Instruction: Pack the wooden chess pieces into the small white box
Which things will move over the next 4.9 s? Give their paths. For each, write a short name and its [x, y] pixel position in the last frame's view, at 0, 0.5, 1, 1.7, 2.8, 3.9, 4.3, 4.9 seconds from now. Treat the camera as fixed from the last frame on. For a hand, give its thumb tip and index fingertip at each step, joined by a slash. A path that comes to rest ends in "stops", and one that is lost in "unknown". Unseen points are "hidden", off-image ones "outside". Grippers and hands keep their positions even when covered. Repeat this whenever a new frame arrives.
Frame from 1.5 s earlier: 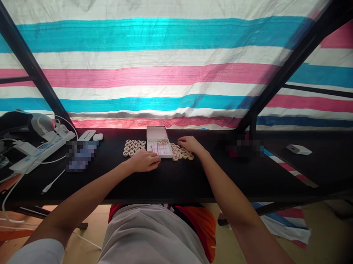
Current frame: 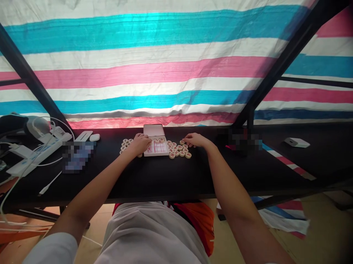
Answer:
round wooden chess piece: [182, 142] [179, 142] [179, 142] [173, 140] [149, 141] hidden hidden hidden
round wooden chess piece: hidden hidden hidden hidden [178, 141] [162, 142] stops
left hand: [150, 142]/[150, 144] [154, 147]/[153, 150] [155, 149]/[154, 151] [155, 145]/[155, 144] [148, 143]/[147, 143] [152, 148]/[153, 147] [154, 150]/[153, 151] [160, 152]/[161, 150]
right hand: [181, 141]/[184, 143] [178, 142]/[179, 143] [177, 142]/[179, 143] [173, 141]/[172, 139] [177, 142]/[176, 138] [162, 145]/[159, 143] [168, 142]/[165, 141] [173, 144]/[165, 147]

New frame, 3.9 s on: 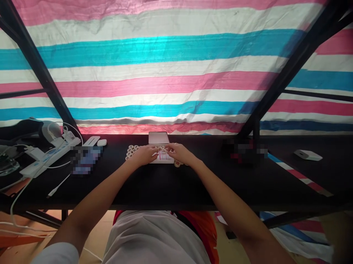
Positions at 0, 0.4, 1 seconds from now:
left hand: [157, 154]/[158, 154] [159, 156]/[158, 158] [165, 159]/[166, 157]
right hand: [168, 152]/[164, 149] [173, 149]/[171, 148] [178, 151]/[170, 154]

